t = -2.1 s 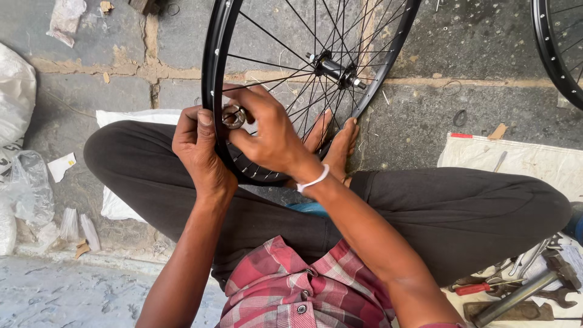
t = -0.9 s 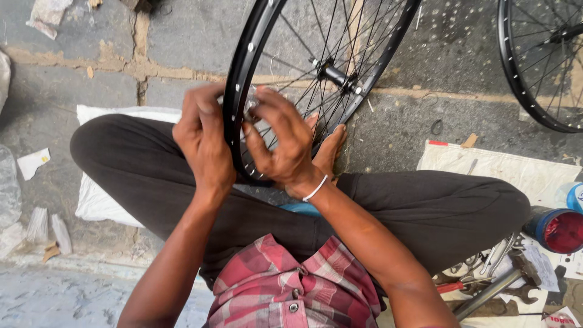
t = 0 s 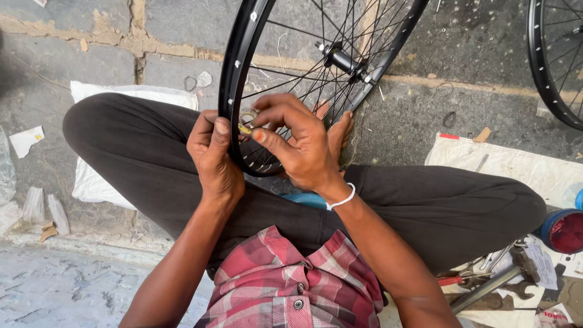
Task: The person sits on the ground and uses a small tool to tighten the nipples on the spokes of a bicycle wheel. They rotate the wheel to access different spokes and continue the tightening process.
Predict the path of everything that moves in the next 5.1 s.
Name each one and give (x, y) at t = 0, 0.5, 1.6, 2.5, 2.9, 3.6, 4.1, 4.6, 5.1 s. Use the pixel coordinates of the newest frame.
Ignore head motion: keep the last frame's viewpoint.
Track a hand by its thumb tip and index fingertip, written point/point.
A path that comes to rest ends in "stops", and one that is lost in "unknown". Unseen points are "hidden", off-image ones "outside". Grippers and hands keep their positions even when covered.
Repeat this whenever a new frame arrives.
black spoked bicycle wheel: (342, 60) (343, 61) (336, 60) (347, 45) (347, 51) (345, 58) (336, 51) (344, 56) (347, 53)
small round metal spoke wrench: (248, 123) (247, 119) (238, 110) (242, 107) (248, 110) (254, 115) (271, 99) (235, 102) (233, 106)
left hand: (219, 117)/(227, 119) (219, 114)/(229, 112) (207, 109)/(221, 101) (216, 107)/(228, 105) (224, 109)/(238, 103) (228, 116)/(243, 110) (209, 92)/(228, 102) (201, 102)/(212, 109) (200, 103)/(213, 100)
right hand: (254, 129)/(258, 112) (253, 135)/(247, 99) (250, 122)/(247, 97) (248, 111)/(249, 92) (251, 123)/(261, 120) (257, 128)/(264, 119) (261, 121)/(276, 102) (249, 123)/(248, 101) (241, 109)/(239, 88)

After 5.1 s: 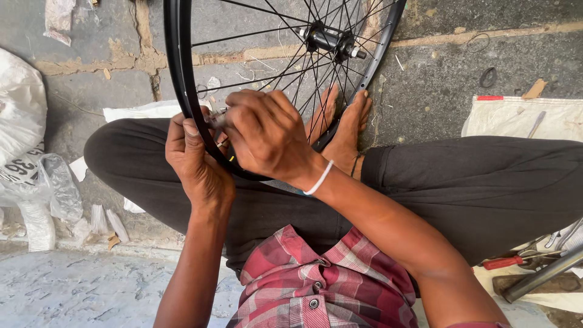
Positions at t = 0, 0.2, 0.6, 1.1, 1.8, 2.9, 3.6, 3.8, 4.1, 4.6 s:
small round metal spoke wrench: (217, 119) (214, 118) (213, 117) (219, 117) (242, 139) (242, 135) (243, 137) (239, 138) (237, 140) (237, 131)
left hand: (187, 121)/(202, 116) (190, 123)/(201, 108) (189, 123)/(200, 109) (183, 120)/(195, 107) (216, 140)/(225, 142) (212, 133)/(224, 131) (215, 138)/(229, 128) (215, 138)/(230, 133) (213, 133)/(226, 129) (211, 129)/(220, 125)
right hand: (227, 120)/(219, 101) (232, 135)/(224, 105) (231, 141)/(225, 112) (221, 134)/(221, 111) (250, 149)/(245, 137) (252, 135)/(233, 103) (256, 136)/(240, 111) (251, 148)/(239, 130) (247, 145)/(237, 121) (243, 137)/(236, 108)

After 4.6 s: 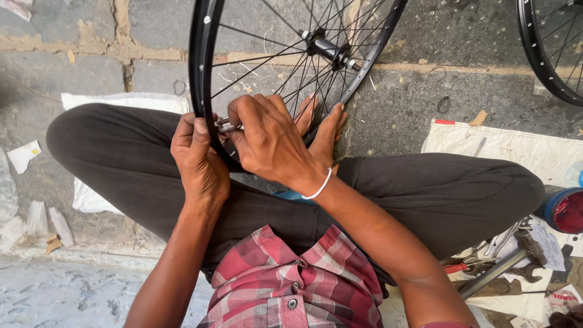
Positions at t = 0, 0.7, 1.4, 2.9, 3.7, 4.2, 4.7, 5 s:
small round metal spoke wrench: (227, 125) (226, 127) (215, 103) (224, 106) (224, 117) (229, 121) (228, 116) (228, 112)
left hand: (199, 120)/(207, 117) (186, 118)/(201, 114) (182, 98)/(192, 95) (195, 98)/(204, 95) (192, 117)/(205, 115) (197, 114)/(210, 110) (201, 120)/(217, 118) (201, 119)/(223, 106)
right hand: (232, 131)/(229, 101) (236, 130)/(237, 118) (229, 115)/(220, 92) (223, 124)/(224, 97) (234, 126)/(234, 105) (241, 137)/(227, 109) (233, 128)/(238, 109) (233, 123)/(238, 107)

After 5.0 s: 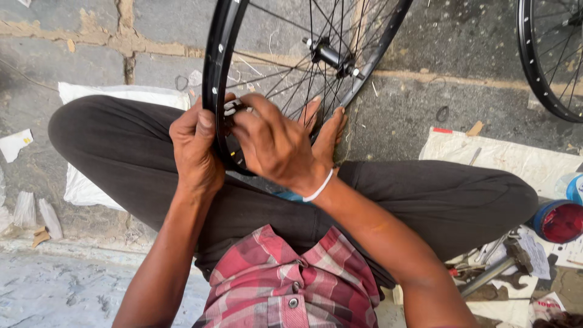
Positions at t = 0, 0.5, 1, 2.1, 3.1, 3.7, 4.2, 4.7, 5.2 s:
black spoked bicycle wheel: (330, 56) (329, 54) (332, 53) (332, 49) (336, 47) (339, 52) (338, 56) (339, 49) (334, 42)
small round metal spoke wrench: (233, 108) (262, 94) (225, 109) (238, 101) (227, 111) (232, 115) (236, 119) (241, 117) (230, 113)
left hand: (205, 113)/(228, 102) (191, 75)/(224, 95) (190, 108)/(203, 111) (191, 111)/(202, 105) (197, 112)/(207, 107) (206, 118)/(214, 109) (206, 114)/(215, 108) (212, 120)/(218, 123) (205, 110)/(212, 122)
right hand: (238, 119)/(243, 103) (253, 109)/(270, 86) (240, 127)/(238, 109) (229, 118)/(243, 90) (235, 111)/(228, 91) (238, 130)/(238, 103) (235, 135)/(236, 111) (250, 136)/(244, 103) (239, 111)/(235, 104)

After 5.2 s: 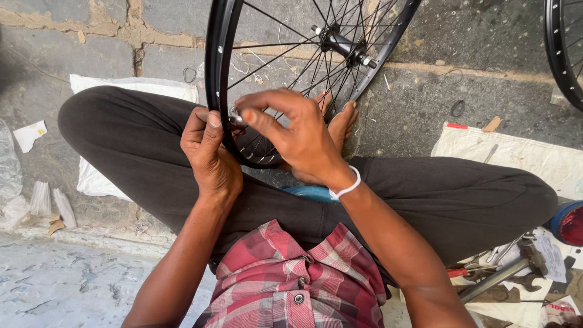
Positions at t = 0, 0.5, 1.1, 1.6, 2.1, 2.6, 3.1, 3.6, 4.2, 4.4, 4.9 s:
black spoked bicycle wheel: (343, 46) (343, 43) (342, 48) (329, 48) (336, 51) (339, 55) (343, 52) (343, 59) (340, 43) (340, 51) (344, 44)
small round metal spoke wrench: (237, 118) (243, 117) (242, 121) (240, 86) (224, 93) (227, 104) (234, 97) (241, 99) (237, 109) (240, 117) (240, 110)
left hand: (213, 115)/(219, 126) (213, 119)/(222, 114) (212, 117)/(222, 117) (188, 90)/(206, 101) (189, 93)/(200, 96) (194, 97)/(205, 94) (206, 105)/(213, 87) (215, 100)/(226, 96) (209, 116)/(220, 120) (213, 117)/(222, 109) (208, 110)/(218, 106)
right hand: (246, 116)/(242, 108) (249, 132)/(241, 98) (247, 132)/(243, 91) (242, 103)/(249, 71) (230, 101)/(223, 72) (241, 115)/(226, 77) (242, 106)/(244, 85) (237, 117)/(247, 101) (251, 133)/(239, 96) (251, 131)/(250, 118) (248, 127)/(246, 104)

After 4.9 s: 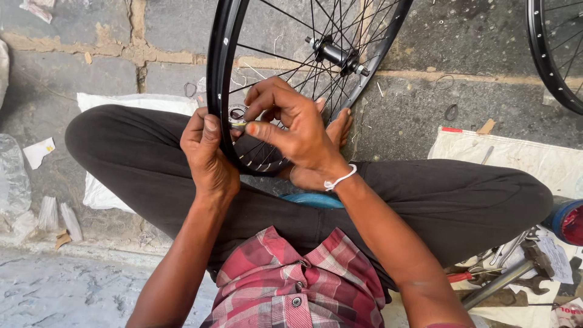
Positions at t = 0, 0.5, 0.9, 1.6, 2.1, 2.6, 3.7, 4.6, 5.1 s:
small round metal spoke wrench: (238, 118) (239, 122) (239, 114) (244, 113) (244, 113) (249, 111) (249, 112) (249, 121) (257, 107)
left hand: (208, 120)/(218, 116) (213, 121)/(223, 117) (213, 118)/(222, 105) (216, 119)/(237, 107) (215, 111)/(233, 111) (220, 113)/(239, 104) (223, 115)/(239, 107) (226, 123)/(236, 124) (221, 103)/(232, 124)
right hand: (246, 134)/(243, 113) (243, 120)/(236, 92) (242, 131)/(235, 94) (247, 122)/(253, 110) (248, 123)/(255, 109) (253, 120)/(257, 107) (263, 129)/(260, 101) (257, 119)/(256, 111) (255, 114)/(263, 85)

